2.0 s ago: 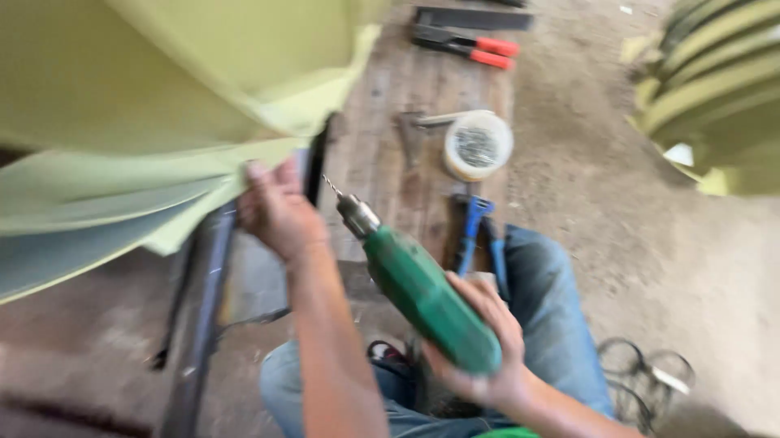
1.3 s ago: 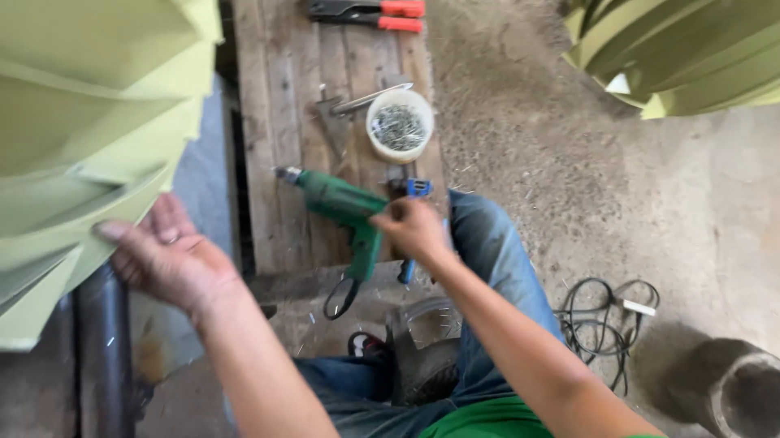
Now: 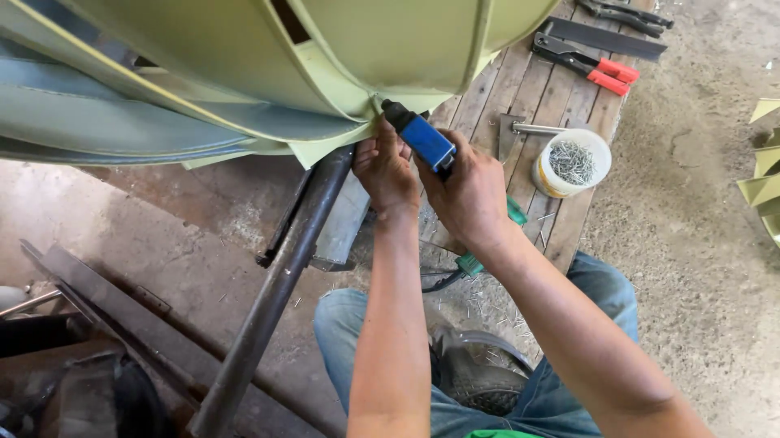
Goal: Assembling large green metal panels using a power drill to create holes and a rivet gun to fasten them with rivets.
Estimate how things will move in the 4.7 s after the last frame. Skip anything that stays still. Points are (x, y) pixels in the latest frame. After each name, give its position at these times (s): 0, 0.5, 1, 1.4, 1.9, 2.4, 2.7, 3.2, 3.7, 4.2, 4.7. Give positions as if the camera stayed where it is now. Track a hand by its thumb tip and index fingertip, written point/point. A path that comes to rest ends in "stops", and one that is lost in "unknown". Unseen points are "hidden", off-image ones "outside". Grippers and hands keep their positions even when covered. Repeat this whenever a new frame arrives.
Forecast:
blue rivet gun: (427, 141) (405, 139) (402, 137) (392, 140) (401, 144) (399, 148) (403, 154) (440, 203) (500, 299) (494, 301) (498, 291)
silver rivet: (378, 97) (380, 82) hidden hidden hidden hidden hidden hidden hidden hidden hidden
left hand: (381, 119)/(387, 114) (391, 111)/(400, 105) (375, 144)/(395, 128) (409, 126)/(402, 145) (403, 129)/(396, 144) (401, 129)/(394, 145) (401, 131)/(398, 150) (478, 211)/(450, 209) (498, 313)/(474, 308) (488, 319)/(466, 320) (492, 307)/(471, 304)
right hand: (422, 161)/(434, 134) (427, 162)/(441, 139) (412, 164)/(437, 142) (422, 198)/(433, 132) (437, 175)/(440, 148) (433, 179)/(438, 151) (430, 208)/(437, 138) (448, 237)/(448, 204) (551, 266)/(539, 255) (563, 159)/(566, 154) (586, 216)/(580, 210)

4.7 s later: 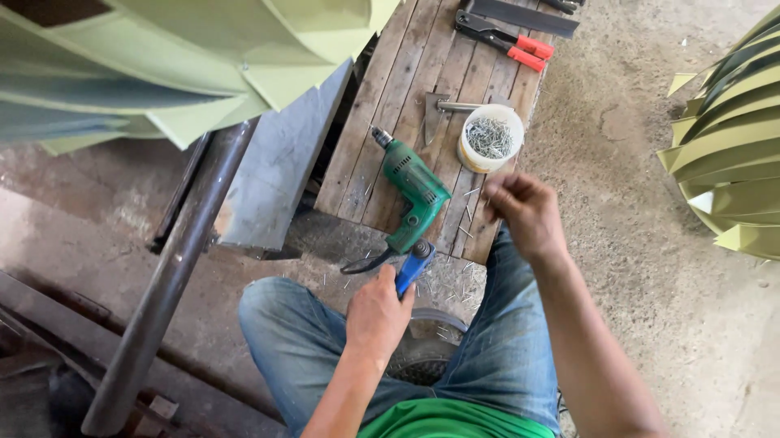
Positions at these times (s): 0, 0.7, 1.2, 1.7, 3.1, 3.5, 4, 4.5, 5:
blue rivet gun: (412, 268) (412, 277) (414, 279) (417, 280) (395, 300) (432, 261) (447, 249) (473, 230) (408, 241)
silver rivet: (490, 183) (433, 263) (437, 263) (429, 261) hidden hidden (414, 197) hidden hidden
left hand: (415, 284)/(394, 284) (405, 296)/(387, 291) (406, 297)/(389, 291) (412, 297)/(393, 293) (404, 320)/(388, 311) (428, 301)/(410, 280) (447, 264)/(432, 251) (381, 212)/(381, 213) (121, 209)/(121, 218)
right hand: (494, 188)/(491, 184) (442, 263)/(438, 259) (443, 260)/(441, 256) (433, 263)/(431, 258) (423, 261)/(417, 257) (468, 268)/(442, 258) (451, 267)/(443, 253) (481, 239)/(486, 231) (349, 69)/(299, 81)

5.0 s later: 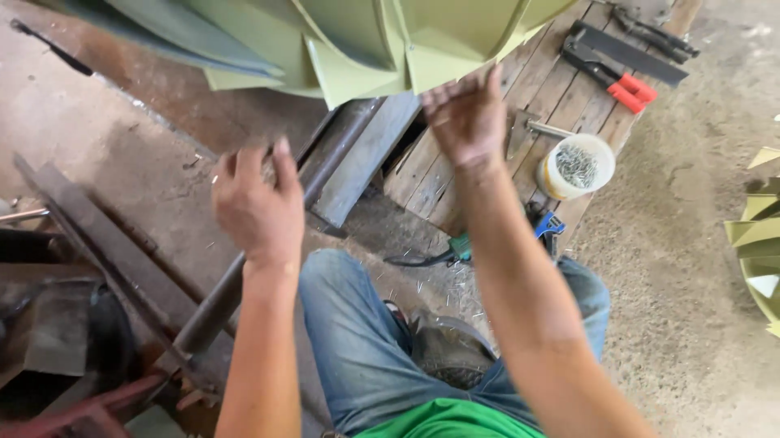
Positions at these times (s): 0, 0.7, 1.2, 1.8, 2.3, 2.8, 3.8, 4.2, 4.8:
green metal vane assembly: (329, 43) (399, 32) (344, 52) (357, 64) (347, 56) (344, 45) (355, 35) (354, 35) (351, 29)
left hand: (281, 143)/(274, 152) (271, 151)/(247, 159) (396, 80)/(392, 87) (304, 102)/(309, 107) (383, 133)/(392, 152) (431, 82)/(435, 76) (443, 75)/(437, 66) (446, 75)/(428, 52) (437, 72)/(427, 59)
right hand: (503, 61)/(452, 62) (517, 39)/(477, 20) (470, 46)/(468, 27) (453, 90)/(478, 49) (443, 81)/(483, 47) (454, 75)/(500, 39) (453, 76)/(503, 42) (453, 77)/(501, 43) (451, 74)/(508, 36)

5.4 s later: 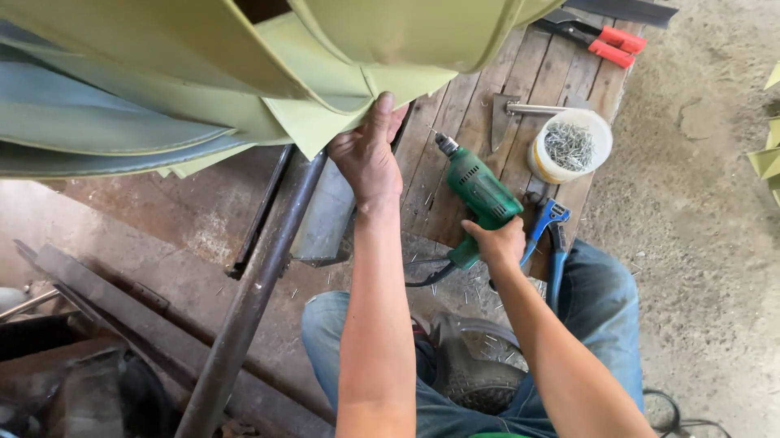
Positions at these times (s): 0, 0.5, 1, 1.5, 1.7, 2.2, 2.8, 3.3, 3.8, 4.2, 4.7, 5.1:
green power drill: (484, 193) (522, 217) (506, 252) (478, 252) (480, 252) (496, 249) (487, 258) (520, 348) (497, 223) (492, 201) (468, 259) (468, 259)
blue rivet gun: (548, 231) (548, 231) (548, 231) (548, 231) (548, 231) (548, 231) (548, 231) (548, 231) (548, 231) (548, 231) (557, 252) (574, 271)
green metal vane assembly: (232, 73) (238, 72) (246, 67) (244, 75) (246, 78) (242, 78) (241, 71) (274, 2) (273, 40) (293, 30) outside outside
left hand: (383, 102)/(372, 85) (387, 100)/(379, 83) (394, 95)/(393, 93) (388, 102)/(387, 93) (390, 106)/(392, 99) (385, 114)/(382, 108) (401, 113)/(381, 98) (393, 119)/(384, 108) (377, 117)/(367, 103) (387, 109)/(377, 95) (388, 111)/(375, 96) (394, 110)/(377, 93)
right hand: (466, 225)/(507, 219) (524, 253)/(517, 226) (484, 313)/(545, 237) (458, 305)/(524, 241) (457, 304)/(523, 246) (470, 299)/(527, 234) (453, 302)/(512, 232) (459, 365)/(526, 294) (500, 219)/(473, 218) (496, 215)/(494, 227) (521, 249)/(566, 247) (500, 257)/(507, 216)

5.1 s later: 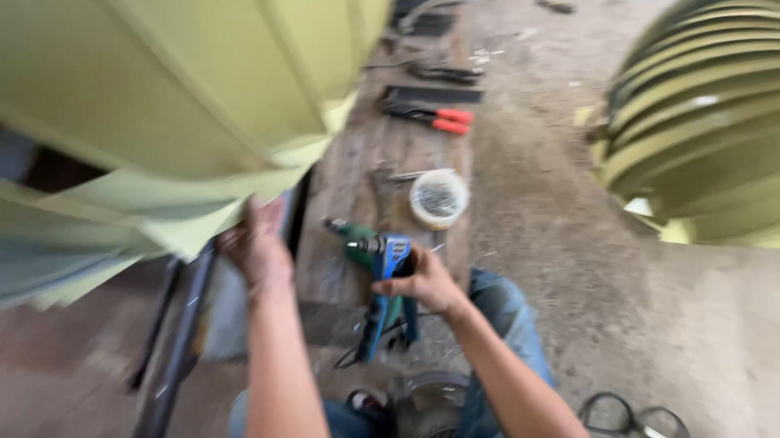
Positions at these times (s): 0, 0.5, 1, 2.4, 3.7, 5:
blue rivet gun: (391, 274) (261, 210) (256, 207) (243, 217) (244, 212) (417, 336)
green metal vane assembly: (171, 128) (64, 208) (77, 208) (160, 241) stops
left hand: (255, 199)/(240, 190) (239, 195)/(237, 187) (241, 193)/(241, 187) (245, 191)/(262, 199) (252, 194)/(265, 203) (426, 353)/(407, 356)
right hand: (379, 287)/(377, 253) (268, 230)/(285, 213) (264, 228)/(283, 207) (299, 261)/(286, 195) (309, 251)/(310, 218) (454, 187)/(454, 177)

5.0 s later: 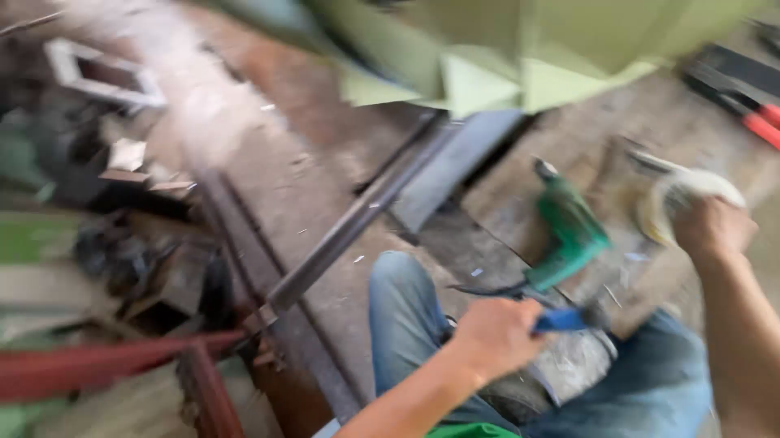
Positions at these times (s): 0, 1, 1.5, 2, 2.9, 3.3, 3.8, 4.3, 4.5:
blue rivet gun: (563, 320) (525, 302) (545, 303) (551, 313) (596, 286) (608, 283) (555, 263) stops
green metal vane assembly: (487, 46) (487, 46) (487, 46) (487, 46) (487, 46) (487, 46) (384, 47) (427, 57) (437, 60)
silver rivet: hidden (686, 201) (592, 290) (586, 260) (578, 221) hidden hidden hidden hidden
left hand: (549, 340)/(527, 327) (516, 321)/(489, 315) (525, 311)/(505, 303) (529, 320)/(505, 311) (590, 303)/(561, 288) (557, 285)/(546, 271) (428, 111)/(437, 104) (474, 111)/(486, 101) (478, 102)/(491, 96)
right hand: (682, 213)/(692, 203) (702, 197)/(689, 200) (609, 300)/(610, 297) (591, 313)/(602, 310) (551, 327)/(574, 293) (577, 307)/(590, 299) (481, 118)/(515, 65) (478, 108)/(506, 69) (500, 106)/(539, 72)

